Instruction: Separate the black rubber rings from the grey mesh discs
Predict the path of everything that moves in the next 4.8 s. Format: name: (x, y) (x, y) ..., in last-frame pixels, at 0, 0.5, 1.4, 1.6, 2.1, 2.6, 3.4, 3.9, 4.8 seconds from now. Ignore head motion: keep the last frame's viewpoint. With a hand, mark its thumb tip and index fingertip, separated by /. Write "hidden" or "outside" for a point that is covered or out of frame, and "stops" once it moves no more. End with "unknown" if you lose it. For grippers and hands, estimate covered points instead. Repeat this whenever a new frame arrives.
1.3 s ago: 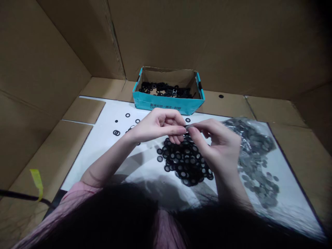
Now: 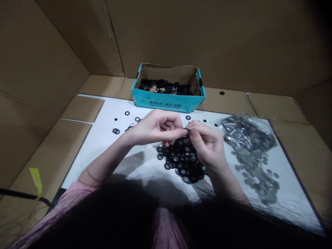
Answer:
black rubber ring with mesh disc: (186, 131) (182, 135) (185, 132) (181, 133) (185, 125) (180, 130) (182, 128) (180, 127) (178, 129)
left hand: (190, 136)/(178, 136) (183, 142)/(171, 140) (187, 137)/(178, 138) (184, 141)/(174, 140) (187, 129)/(181, 130) (182, 134)/(176, 136) (181, 132)/(177, 133) (180, 131)/(177, 133) (178, 134)/(174, 134)
right hand: (188, 129)/(188, 144) (184, 133)/(185, 149) (188, 133)/(186, 145) (185, 133)/(183, 144) (188, 126)/(188, 139) (184, 130)/(183, 140) (184, 128)/(184, 138) stops

